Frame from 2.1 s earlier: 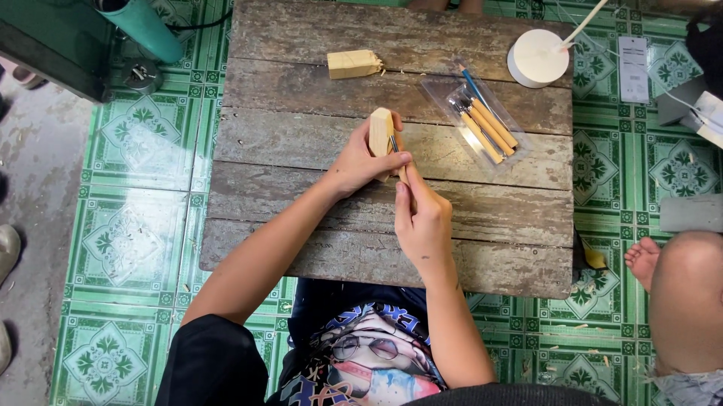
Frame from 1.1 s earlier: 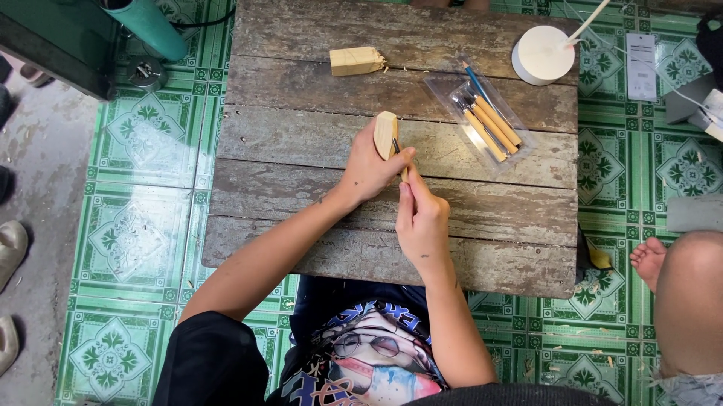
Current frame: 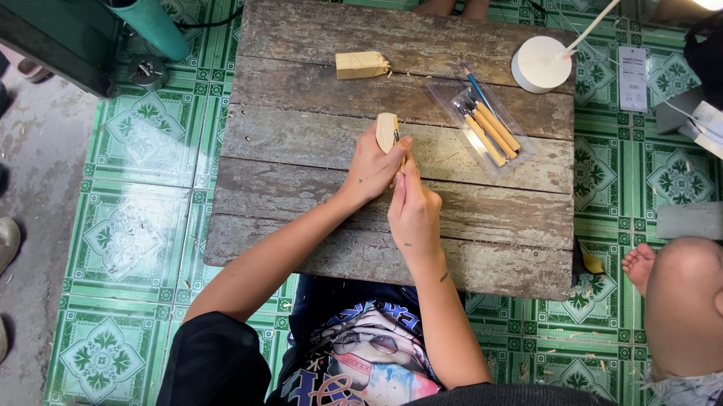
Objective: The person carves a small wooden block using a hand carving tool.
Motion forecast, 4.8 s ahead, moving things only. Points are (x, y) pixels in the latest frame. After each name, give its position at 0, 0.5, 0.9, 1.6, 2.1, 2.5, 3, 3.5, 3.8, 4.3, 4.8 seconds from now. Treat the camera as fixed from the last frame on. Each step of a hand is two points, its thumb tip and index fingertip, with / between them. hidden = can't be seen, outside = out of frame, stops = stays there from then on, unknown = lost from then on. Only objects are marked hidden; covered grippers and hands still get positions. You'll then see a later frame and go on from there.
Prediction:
small pale wooden block: (386, 133) (387, 135) (392, 135) (396, 138) (394, 136) (395, 136) (397, 136) (397, 136) (398, 136) (399, 138) (403, 145)
wood-handled carving tool: (402, 161) (407, 163) (410, 166) (411, 169) (408, 165) (410, 163) (414, 164) (414, 163) (414, 163) (417, 163) (417, 158)
left hand: (411, 139)/(395, 144) (418, 144)/(398, 140) (420, 148)/(400, 133) (426, 149)/(404, 143) (420, 135)/(402, 143) (423, 133)/(406, 144) (428, 139)/(409, 145) (424, 135)/(408, 146) (425, 135)/(410, 144) (424, 146)/(416, 124) (426, 143)/(417, 149)
right hand: (406, 176)/(404, 151) (407, 178)/(410, 152) (414, 180)/(413, 155) (418, 185)/(417, 161) (414, 179)/(416, 155) (412, 177)/(416, 152) (418, 175)/(418, 151) (413, 174)/(418, 149) (416, 174)/(420, 149) (422, 177)/(422, 152) (418, 172)/(423, 146)

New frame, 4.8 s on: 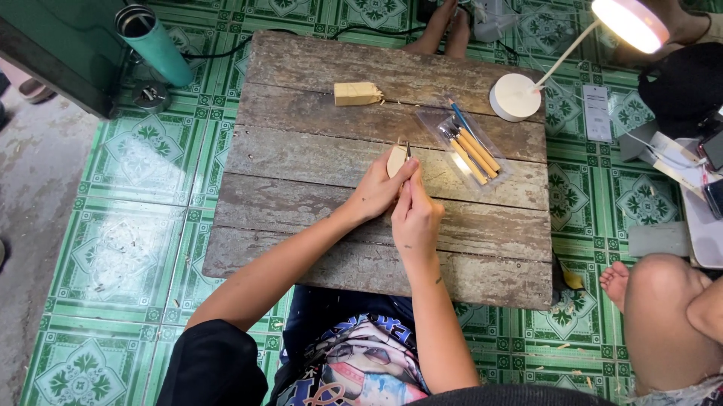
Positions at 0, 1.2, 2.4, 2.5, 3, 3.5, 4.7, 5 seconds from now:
small pale wooden block: (396, 162) (397, 162) (385, 216) (385, 219) (380, 215) (375, 215) (377, 219) (380, 221)
wood-handled carving tool: (409, 174) (409, 183) (427, 207) (419, 212) (402, 214) (389, 220) stops
left hand: (418, 161)/(409, 167) (422, 163)/(407, 169) (395, 207)/(379, 187) (395, 208)/(376, 191) (383, 250)/(391, 227) (390, 249)/(392, 231) stops
right hand: (410, 187)/(415, 164) (416, 195)/(417, 172) (430, 214)/(425, 205) (418, 216)/(416, 204) (406, 224)/(400, 204) (398, 231)/(386, 211) (396, 235)/(383, 216) (397, 235)/(381, 216)

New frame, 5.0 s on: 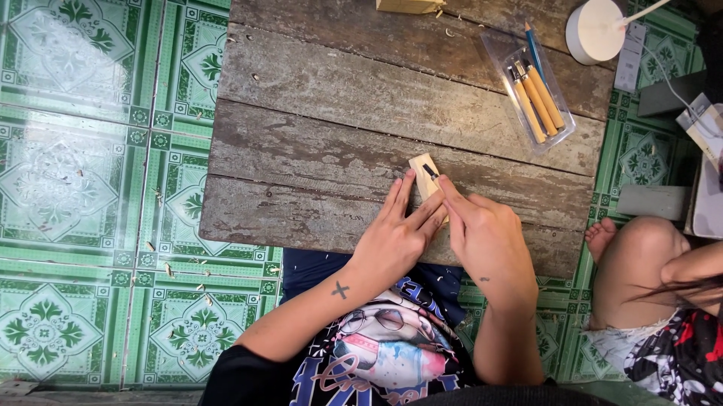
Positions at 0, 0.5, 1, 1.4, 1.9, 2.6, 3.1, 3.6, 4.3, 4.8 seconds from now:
wood-handled carving tool: (442, 189) (439, 188) (440, 189) (439, 188) (434, 173) (444, 195) (440, 194) (436, 191) (432, 178) (443, 192)
left hand: (436, 225)/(449, 203) (431, 228)/(446, 206) (429, 228)/(444, 206) (429, 228)/(445, 208) (430, 228)/(441, 208) (433, 226)/(447, 205) (439, 228)/(447, 208) (431, 232)/(441, 211) (424, 227)/(432, 209) (432, 226)/(444, 203)
right hand: (453, 207)/(435, 181) (444, 202)/(432, 178) (445, 207)/(433, 181) (445, 202)/(431, 177) (436, 185)/(426, 159) (452, 212)/(437, 185) (445, 212)/(430, 185) (439, 206)/(429, 179) (433, 186)/(422, 160) (447, 206)/(437, 179)

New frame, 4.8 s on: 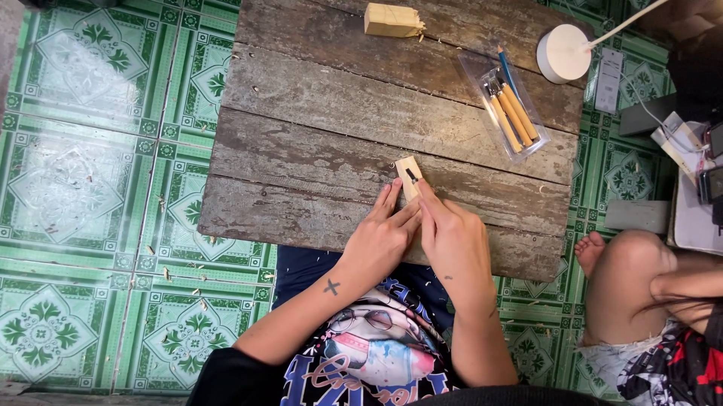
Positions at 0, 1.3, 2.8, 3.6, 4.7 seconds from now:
wood-handled carving tool: (423, 193) (417, 192) (455, 206) (437, 207) (437, 208)
right hand: (426, 206)/(417, 182) (422, 208)/(410, 178) (449, 216)/(448, 201) (427, 213)/(425, 201) (424, 206)/(425, 198)

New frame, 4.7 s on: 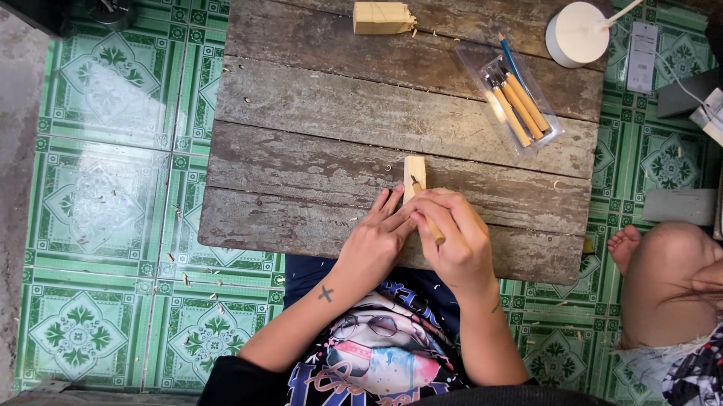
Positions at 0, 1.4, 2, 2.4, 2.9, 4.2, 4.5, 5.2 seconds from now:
small pale wooden block: (415, 186) (412, 188) (413, 186) (416, 186) (396, 186) (370, 188) stops
wood-handled carving tool: (427, 212) (423, 210) (464, 199) (457, 211) (481, 213) (421, 168) (421, 169) (426, 173)
left hand: (406, 228)/(421, 215) (410, 225)/(418, 216) (422, 230)/(430, 205) (419, 227)/(430, 206) (391, 200)/(392, 167) (372, 202)/(371, 177) stops
right hand: (414, 211)/(414, 203) (409, 210)/(409, 207) (459, 196)/(453, 187) (449, 208)/(450, 200) (476, 210)/(471, 207) (451, 126)/(434, 163) (457, 119)/(434, 167) (469, 136)/(440, 180)

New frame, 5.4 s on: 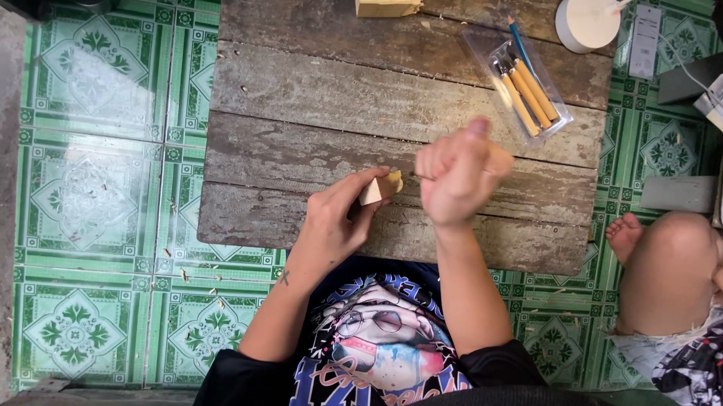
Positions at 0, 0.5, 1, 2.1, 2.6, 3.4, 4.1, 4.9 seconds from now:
wood-handled carving tool: (441, 167) (431, 169) (452, 169) (443, 172) (439, 169) (440, 172) (434, 172) (467, 176)
left hand: (384, 202)/(386, 176) (387, 203)/(391, 177) (389, 203)/(393, 177) (388, 204)/(394, 178) (389, 204)/(394, 178) (399, 202)/(404, 175) (390, 203)/(391, 178) (384, 203)/(382, 178)
right hand: (481, 131)/(451, 178) (465, 126)/(435, 174) (503, 133)/(465, 180) (486, 127)/(459, 172) (478, 127)/(445, 171) (474, 129)/(441, 173) (453, 133)/(443, 182) (550, 151)/(513, 187)

